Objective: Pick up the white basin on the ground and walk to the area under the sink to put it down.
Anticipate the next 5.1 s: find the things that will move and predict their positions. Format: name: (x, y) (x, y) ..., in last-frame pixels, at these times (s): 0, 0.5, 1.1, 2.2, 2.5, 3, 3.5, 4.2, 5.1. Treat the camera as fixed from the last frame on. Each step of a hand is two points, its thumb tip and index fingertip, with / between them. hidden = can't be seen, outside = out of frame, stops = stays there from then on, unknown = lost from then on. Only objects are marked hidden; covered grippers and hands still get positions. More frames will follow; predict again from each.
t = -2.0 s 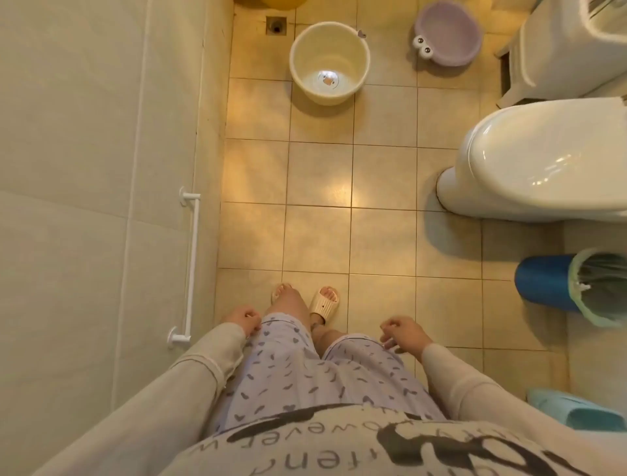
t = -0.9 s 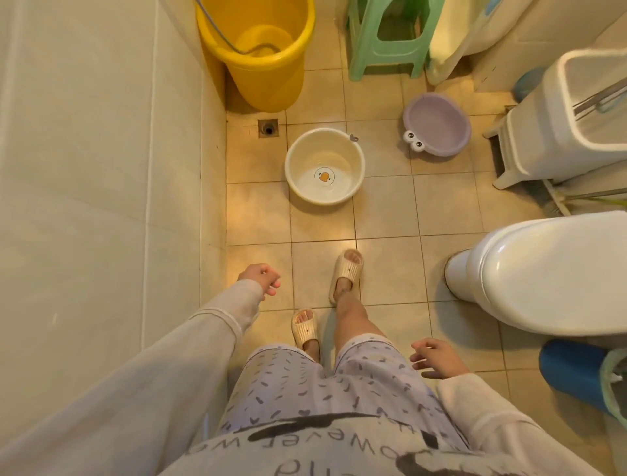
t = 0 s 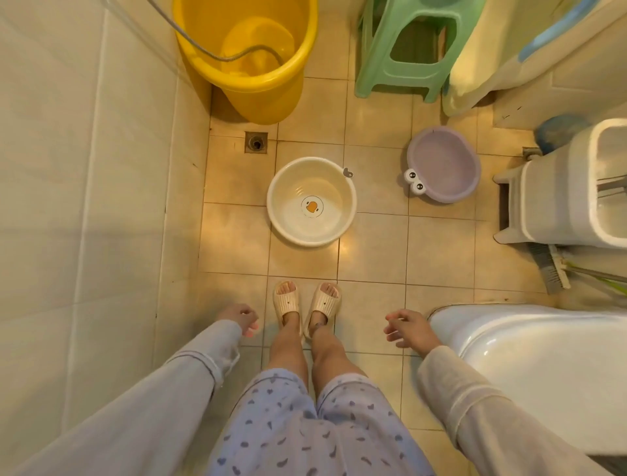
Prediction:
white basin with duck print: (312, 201) (312, 201) (312, 196) (342, 248) (365, 267) (400, 282) (385, 433) outside outside
left hand: (253, 315)/(258, 319) (266, 245)/(269, 248) (281, 222)/(277, 224) (272, 286)/(275, 282) (283, 291)/(284, 285) (303, 271)/(306, 267) (338, 331)/(343, 335) outside outside
right hand: (391, 319)/(386, 321) (359, 255)/(355, 255) (334, 230)/(339, 231) (387, 307)/(394, 295) (410, 333)/(417, 320) (413, 364)/(428, 356) outside outside outside

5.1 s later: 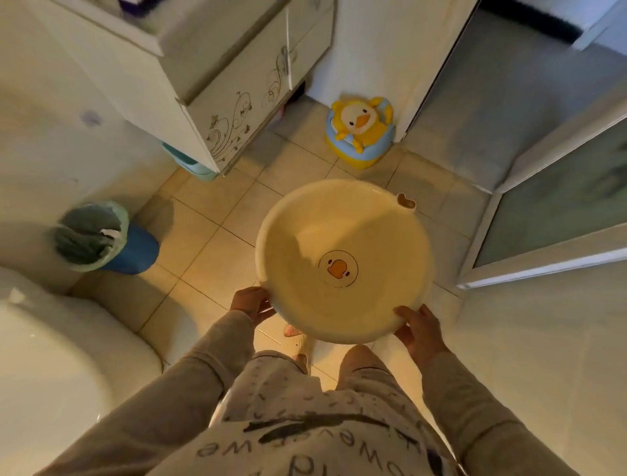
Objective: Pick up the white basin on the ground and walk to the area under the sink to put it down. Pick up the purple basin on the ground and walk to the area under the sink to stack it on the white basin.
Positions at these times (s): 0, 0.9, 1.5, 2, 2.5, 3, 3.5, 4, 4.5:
white basin with duck print: (344, 260) (426, 102) (388, 71) (351, 72) (321, 116) (296, 159) (271, 151) stops
left hand: (270, 295)/(271, 291) (353, 191)/(357, 186) (349, 166)/(349, 162) (337, 167)/(336, 163) (325, 182)/(322, 181) (297, 202)/(296, 202) (271, 190)/(268, 185) (277, 193)/(275, 197) (347, 204)/(347, 203)
right hand: (392, 310)/(398, 297) (452, 156)/(447, 149) (423, 115)/(416, 114) (390, 103)/(385, 105) (355, 128)/(351, 129) (325, 167)/(321, 161) (291, 152)/(289, 148) (310, 153)/(307, 150) (388, 141)/(383, 144)

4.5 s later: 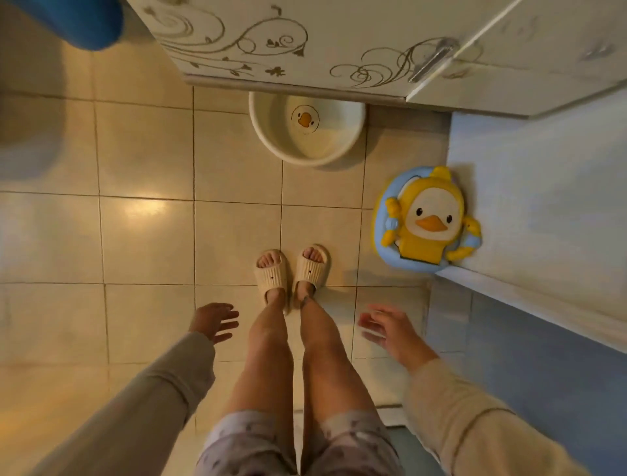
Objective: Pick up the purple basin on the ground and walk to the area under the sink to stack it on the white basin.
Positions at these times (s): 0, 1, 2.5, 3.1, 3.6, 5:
left hand: (228, 311)/(235, 308) outside outside outside outside outside
right hand: (373, 315)/(366, 308) (279, 279)/(271, 284) outside outside outside outside

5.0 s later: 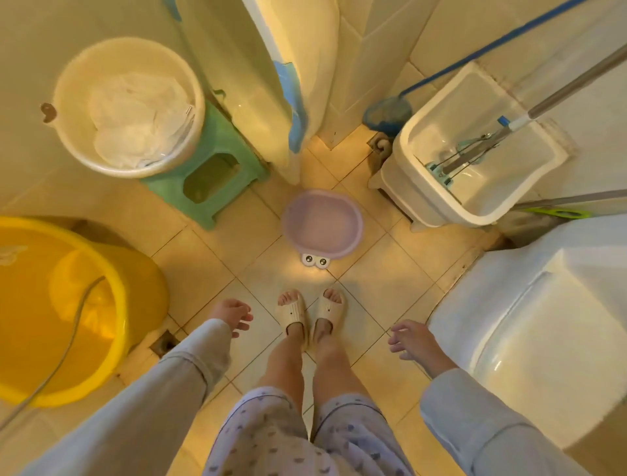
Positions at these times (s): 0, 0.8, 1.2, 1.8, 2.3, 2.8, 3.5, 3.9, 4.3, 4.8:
purple basin with cartoon eyes: (322, 225) (323, 222) (325, 226) (344, 242) (374, 272) (389, 343) outside outside outside outside
left hand: (243, 309)/(251, 311) (291, 230)/(288, 233) (289, 228)/(288, 232) (292, 256)/(288, 256) (294, 278)/(291, 272) (315, 293)/(314, 292) outside outside outside outside
right hand: (396, 336)/(389, 333) (349, 242)/(355, 243) (351, 250)/(356, 246) (386, 272)/(389, 267) (424, 321)/(431, 314) (409, 416)/(418, 409) outside outside outside outside

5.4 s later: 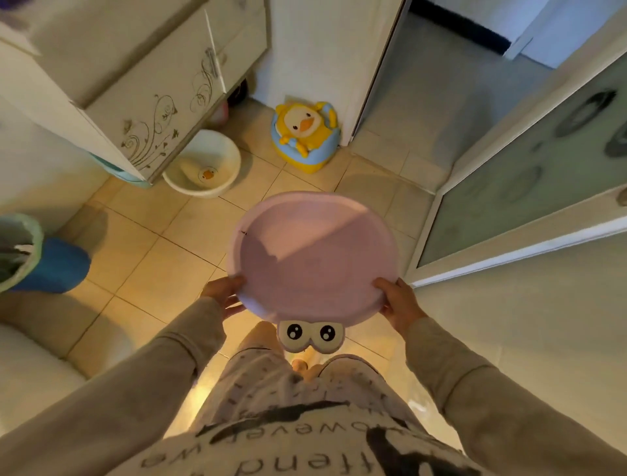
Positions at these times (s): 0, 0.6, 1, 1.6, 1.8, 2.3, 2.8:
purple basin with cartoon eyes: (315, 260) (301, 161) (276, 126) (261, 109) (259, 120) (242, 161) (204, 159)
left hand: (249, 282)/(244, 281) (251, 189)/(246, 200) (235, 155)/(231, 168) (252, 143)/(252, 146) (250, 154)/(251, 158) (230, 181)/(232, 187) (200, 185)/(202, 189)
right hand: (371, 282)/(375, 272) (352, 164)/(355, 159) (325, 122)/(325, 119) (295, 88)/(292, 92) (289, 98)/(286, 98) (264, 141)/(266, 136) (228, 144)/(230, 137)

